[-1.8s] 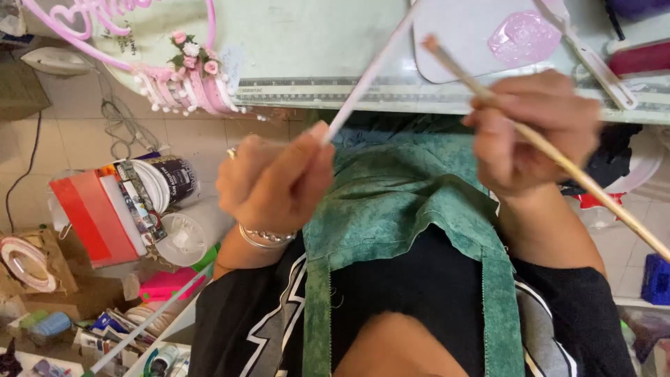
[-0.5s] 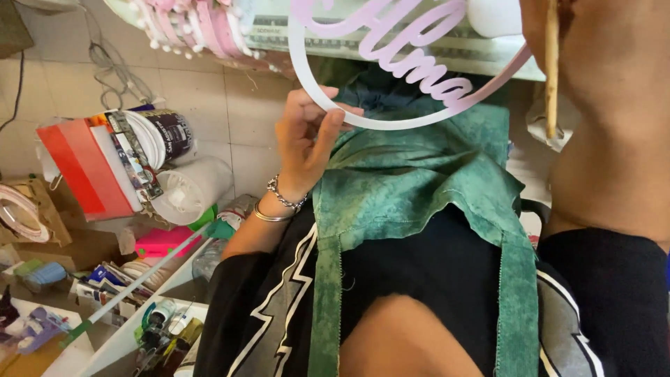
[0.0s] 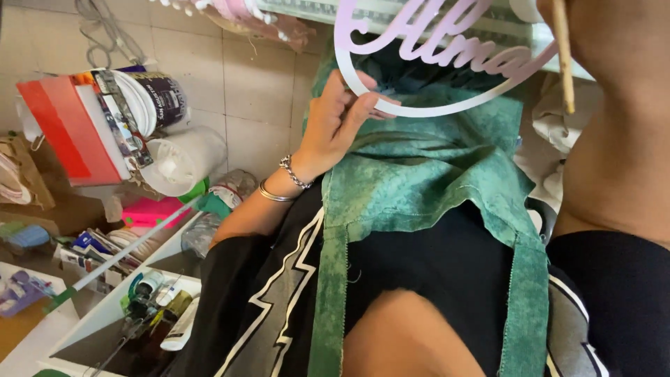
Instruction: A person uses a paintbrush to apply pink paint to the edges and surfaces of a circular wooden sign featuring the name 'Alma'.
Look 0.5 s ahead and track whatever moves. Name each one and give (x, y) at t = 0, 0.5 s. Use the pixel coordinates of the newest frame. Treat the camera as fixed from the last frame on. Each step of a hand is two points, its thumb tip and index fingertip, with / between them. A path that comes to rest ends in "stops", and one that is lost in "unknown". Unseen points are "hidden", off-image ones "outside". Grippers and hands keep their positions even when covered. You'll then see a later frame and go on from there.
pink circular 'Alma' wooden sign: (445, 21) (468, 28)
left hand: (373, 99)/(378, 85) (396, 99)/(400, 99)

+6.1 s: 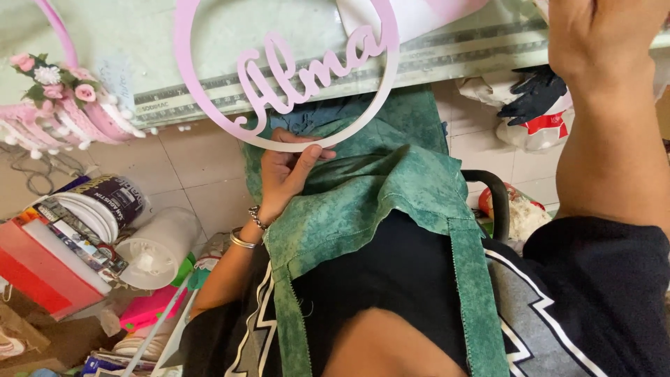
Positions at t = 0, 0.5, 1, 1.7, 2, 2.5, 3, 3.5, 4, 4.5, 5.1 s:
pink circular 'Alma' wooden sign: (287, 44) (286, 48) (286, 47) (293, 59) (297, 62) (294, 66) (293, 71) (253, 71) (250, 77) (218, 87) (209, 95)
wooden-handled paintbrush: hidden hidden hidden hidden (507, 125) (482, 174) (481, 170) (559, 86) (582, 33) (485, 119) (449, 168)
left hand: (315, 149)/(313, 145) (316, 150)/(311, 146) (316, 149)/(312, 147) (313, 148)/(319, 143) (314, 146)/(320, 142) (314, 147)/(318, 143) (312, 151)/(311, 150) (301, 153)/(301, 149) (303, 157)/(310, 153) (281, 159)/(280, 148) (277, 163)/(270, 155)

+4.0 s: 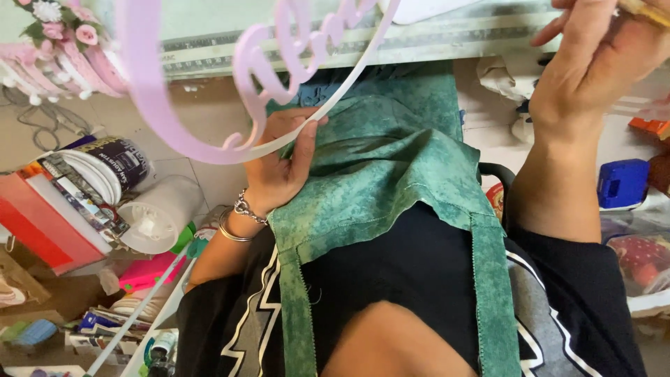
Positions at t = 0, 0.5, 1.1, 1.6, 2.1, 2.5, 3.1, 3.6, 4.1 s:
pink circular 'Alma' wooden sign: (264, 31) (228, 36) (218, 44) outside outside outside outside outside (292, 3)
wooden-handled paintbrush: (644, 8) (519, 97) (469, 152) (552, 133) (588, 54) (604, 42) (543, 125) (514, 171) (502, 178)
left hand: (313, 127)/(321, 124) (290, 124)/(289, 113) (285, 128)/(278, 119) (273, 122)/(274, 126) (269, 125)/(267, 130) (270, 125)/(268, 130) (272, 123)/(271, 130) (275, 124)/(275, 129) (274, 123)/(277, 126)
right hand: outside (500, 85)/(494, 64) (432, 121)/(419, 125) (513, 138)/(546, 102) (581, 44)/(588, 25) (588, 33)/(560, 18) (512, 121)/(498, 113) (474, 156)/(482, 150) (462, 158)/(472, 153)

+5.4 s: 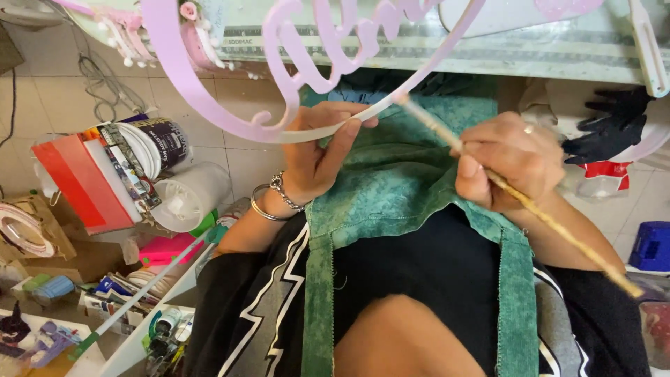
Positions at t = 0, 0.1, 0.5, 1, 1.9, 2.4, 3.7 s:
pink circular 'Alma' wooden sign: (314, 26) (325, 37) (348, 45) (377, 56) (378, 47) (377, 48) (374, 56)
wooden-handled paintbrush: (518, 196) (535, 186) (524, 175) (511, 159) (527, 103) (527, 101) (511, 102)
left hand: (348, 125)/(356, 118) (351, 127)/(359, 121) (354, 122)/(368, 115) (358, 131)/(360, 115) (357, 114)/(358, 107) (356, 116)/(358, 108) (356, 111)/(356, 94)
right hand: (474, 147)/(463, 162) (475, 147)/(460, 152) (489, 129)/(480, 139) (483, 115)/(483, 134) (499, 68)/(500, 59) (491, 72)/(483, 81) (469, 82)/(475, 83)

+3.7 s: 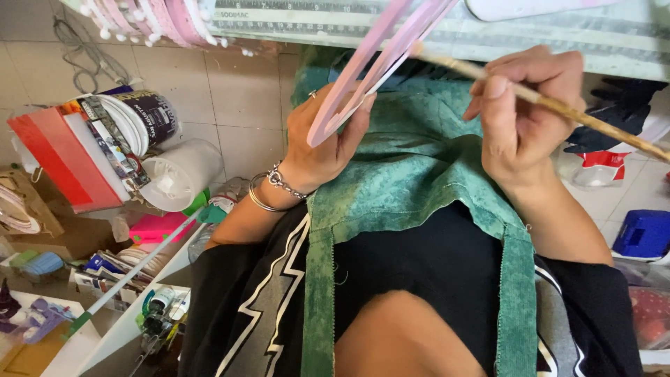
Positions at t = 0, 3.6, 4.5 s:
pink circular 'Alma' wooden sign: (389, 40) (498, 36) (533, 77)
wooden-handled paintbrush: (544, 102) hidden (534, 84)
left hand: (366, 102)/(367, 82) (355, 86)/(367, 88) (382, 122)/(389, 131)
right hand: (499, 76)/(503, 77) outside/(649, 25) (542, 87)/(482, 79)

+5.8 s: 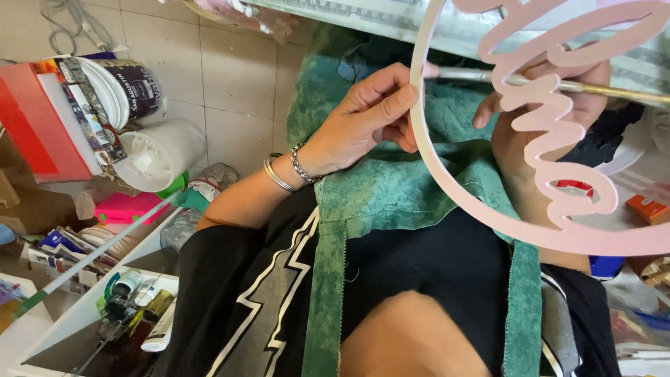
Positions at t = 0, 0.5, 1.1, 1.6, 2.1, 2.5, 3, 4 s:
pink circular 'Alma' wooden sign: (560, 89) (554, 93) (550, 90) (545, 90) (536, 61) (431, 27) (396, 16) (383, 9)
wooden-handled paintbrush: (555, 86) (550, 106) (551, 91) (546, 104) (575, 99) (520, 93) (447, 84) (441, 80)
left hand: (411, 99)/(419, 107) (408, 96)/(416, 105) (408, 94)/(412, 102) (404, 91)/(410, 99) (395, 84)/(402, 89) (370, 90)/(377, 75) (370, 102)/(374, 84) (309, 92)/(319, 63)
right hand: (547, 81)/(518, 103) (538, 113)/(516, 116) (552, 86)/(536, 108) (553, 116)/(535, 105) (610, 109)/(585, 103) (592, 176)/(612, 141) (416, 81)/(439, 113) (414, 76)/(431, 100)

